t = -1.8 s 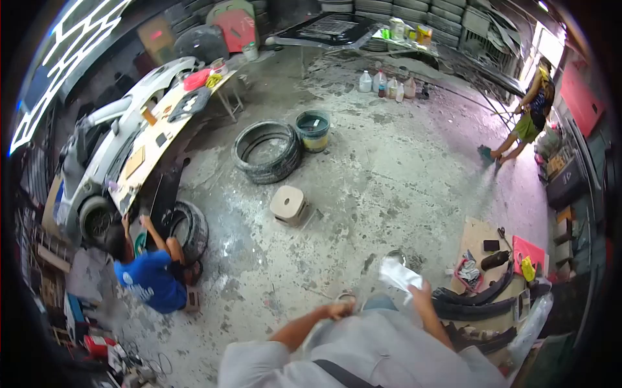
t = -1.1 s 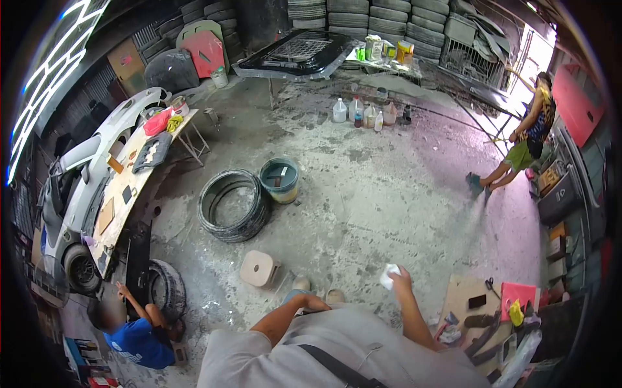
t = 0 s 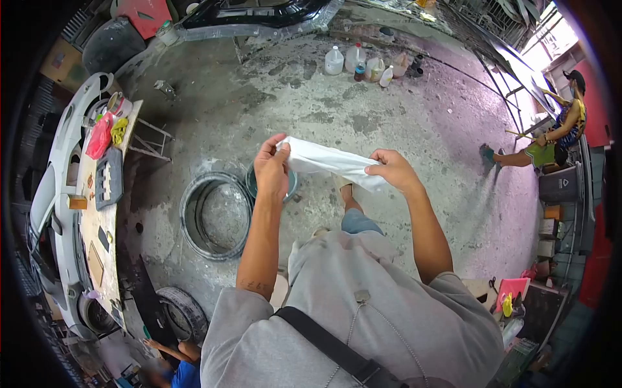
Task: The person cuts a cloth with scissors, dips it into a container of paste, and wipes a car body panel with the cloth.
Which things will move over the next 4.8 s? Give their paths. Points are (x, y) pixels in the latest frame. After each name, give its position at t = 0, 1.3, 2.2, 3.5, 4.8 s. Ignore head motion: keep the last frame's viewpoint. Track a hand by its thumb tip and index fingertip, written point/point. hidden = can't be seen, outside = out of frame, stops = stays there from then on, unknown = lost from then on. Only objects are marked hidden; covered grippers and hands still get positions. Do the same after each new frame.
white cloth: (330, 162) (186, 22) (106, 83) (99, 98) (99, 103)
left hand: (288, 145)/(283, 134) (175, 26)/(178, 26) (101, 89)/(102, 91) (96, 106)/(98, 106) (98, 104)/(101, 103)
right hand: (366, 169)/(369, 165) (192, 12)/(192, 14) (108, 77)/(107, 82) (98, 94)/(98, 100) (98, 100)/(100, 105)

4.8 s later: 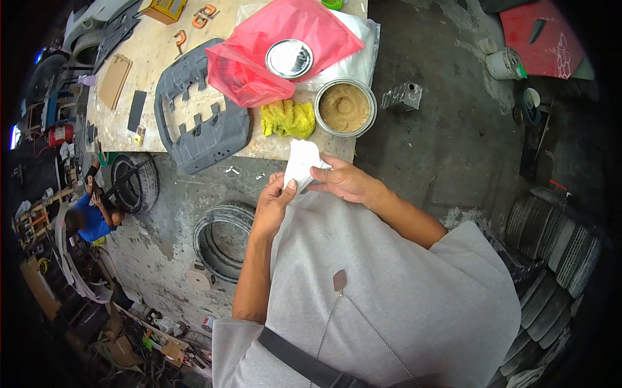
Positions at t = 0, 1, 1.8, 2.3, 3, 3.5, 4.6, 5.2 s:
white cloth: (303, 165) (341, 91) (349, 101) (334, 101) (351, 88) (340, 106) (412, 248) (428, 285)
left hand: (295, 180)/(302, 177) (244, 225)/(246, 225) (255, 252)/(259, 253) (252, 250)/(256, 251) (256, 251)/(260, 252) (253, 246)/(257, 248) (264, 186)/(263, 189) (330, 194)/(326, 190)
right hand: (313, 164)/(302, 158) (355, 98)/(351, 95) (352, 104)/(352, 102) (333, 111)/(331, 110) (357, 102)/(355, 97) (347, 114)/(343, 113) (416, 253)/(421, 237) (387, 349)/(387, 346)

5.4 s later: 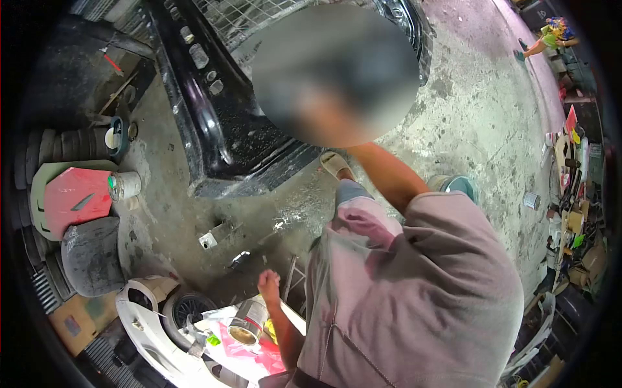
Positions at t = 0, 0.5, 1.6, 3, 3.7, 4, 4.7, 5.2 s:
white cloth: (246, 214) (265, 124) (274, 77) (358, 47) (385, 44) (381, 50) (371, 66) (365, 61)
left hand: (270, 274)/(270, 273) (187, 179)/(186, 179) (197, 87)/(171, 88) stops
right hand: (315, 109)/(312, 103) (284, 132)/(272, 110) (282, 75)/(308, 70) (346, 44)/(370, 38) (360, 38)/(383, 39) unknown

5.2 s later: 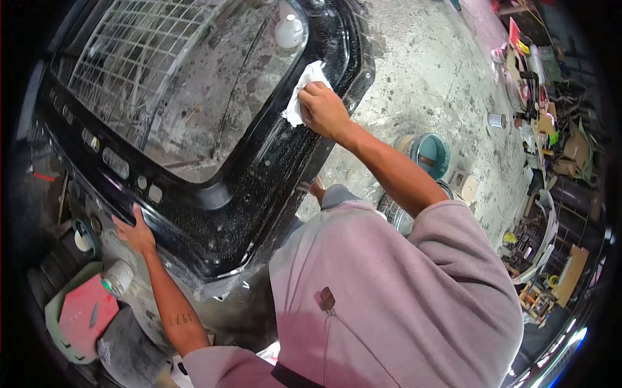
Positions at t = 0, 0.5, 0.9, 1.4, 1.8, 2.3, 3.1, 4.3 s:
white cloth: (304, 92) (248, 192) (253, 206) (256, 212) (250, 216) (250, 219) (252, 240) (247, 253)
right hand: (308, 99)/(307, 94) (258, 194)/(256, 192) (262, 216)/(260, 215) (273, 215)/(266, 216) (268, 221)/(261, 222) (266, 226)/(260, 226) (261, 256)/(250, 252) (261, 260)/(249, 257)

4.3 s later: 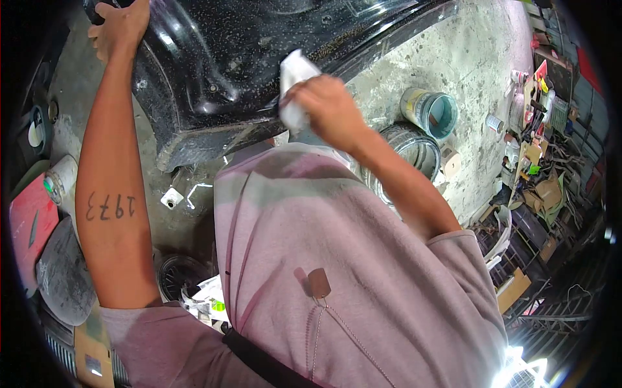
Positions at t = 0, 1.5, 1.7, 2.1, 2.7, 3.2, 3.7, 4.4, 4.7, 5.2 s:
white cloth: (295, 85) (328, 61) (278, 92) (277, 84) (383, 47) (372, 53) (392, 45) (414, 174) (385, 206) (404, 198)
left hand: outside/(91, 10) outside/(89, 13) outside/(89, 11) outside/(95, 8) outside/(96, 9) outside/(96, 10) outside/(95, 12) (286, 108)/(284, 75) (316, 138)/(321, 96) (341, 132)/(327, 97)
right hand: (312, 104)/(300, 91) (327, 64)/(328, 53) (287, 92)/(284, 82) (296, 102)/(281, 98) (378, 52)/(382, 39) (362, 76)/(362, 62) (389, 55)/(388, 42) (419, 176)/(418, 169) (393, 207)/(392, 203) (410, 199)/(408, 195)

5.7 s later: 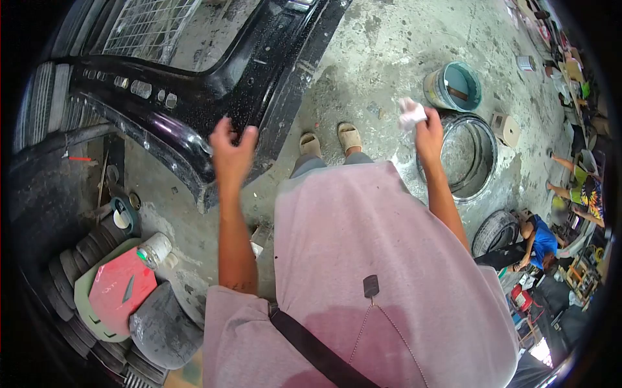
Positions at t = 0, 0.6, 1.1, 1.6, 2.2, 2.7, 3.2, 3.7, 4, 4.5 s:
white cloth: (411, 113) (297, 49) (320, 5) outside outside outside (329, 2) (297, 59) outside (303, 30)
left hand: (252, 129)/(227, 120) (202, 48)/(192, 56) (199, 56)/(195, 62) stops
right hand: (418, 119)/(417, 110) (273, 67)/(294, 50) (290, 17)/(317, 6) outside outside outside (326, 4)/(325, 1) (304, 72)/(294, 62) (329, 3)/outside (309, 30)/(308, 27)

